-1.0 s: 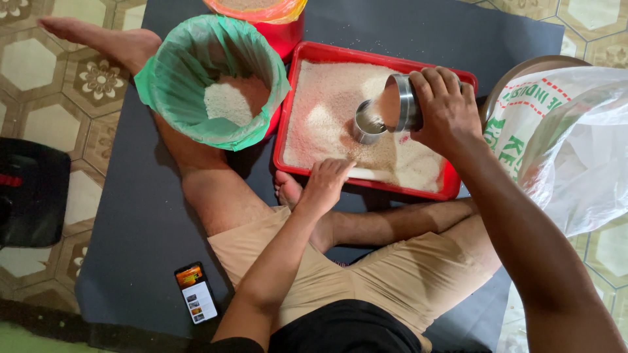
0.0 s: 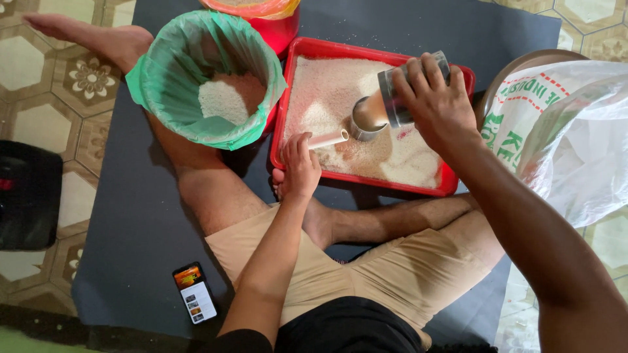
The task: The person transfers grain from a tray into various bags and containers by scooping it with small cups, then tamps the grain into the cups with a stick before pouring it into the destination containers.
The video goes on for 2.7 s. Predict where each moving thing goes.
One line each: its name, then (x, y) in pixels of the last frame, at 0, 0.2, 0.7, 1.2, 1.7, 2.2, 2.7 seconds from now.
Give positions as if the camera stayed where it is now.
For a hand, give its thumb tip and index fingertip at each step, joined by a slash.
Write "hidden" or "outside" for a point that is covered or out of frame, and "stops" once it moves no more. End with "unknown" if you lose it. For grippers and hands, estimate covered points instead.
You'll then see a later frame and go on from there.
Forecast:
large steel cup: (410, 90) (407, 91) (432, 114) (450, 150) stops
white plastic pipe stick: (320, 141) (320, 139) (319, 134) (303, 129) (335, 137) (298, 140) (434, 112)
left hand: (311, 151)/(309, 133) (311, 151)/(309, 132) (307, 144)/(309, 129) (303, 146)/(297, 127) (346, 157)/(337, 135) (339, 162)/(320, 125) (456, 161)/(444, 121)
right hand: (425, 109)/(399, 68) (425, 112)/(395, 71) (413, 140)/(456, 100) (528, 233)/(577, 225) (435, 290)/(440, 274) (419, 300)/(421, 264) (407, 283)/(411, 256)

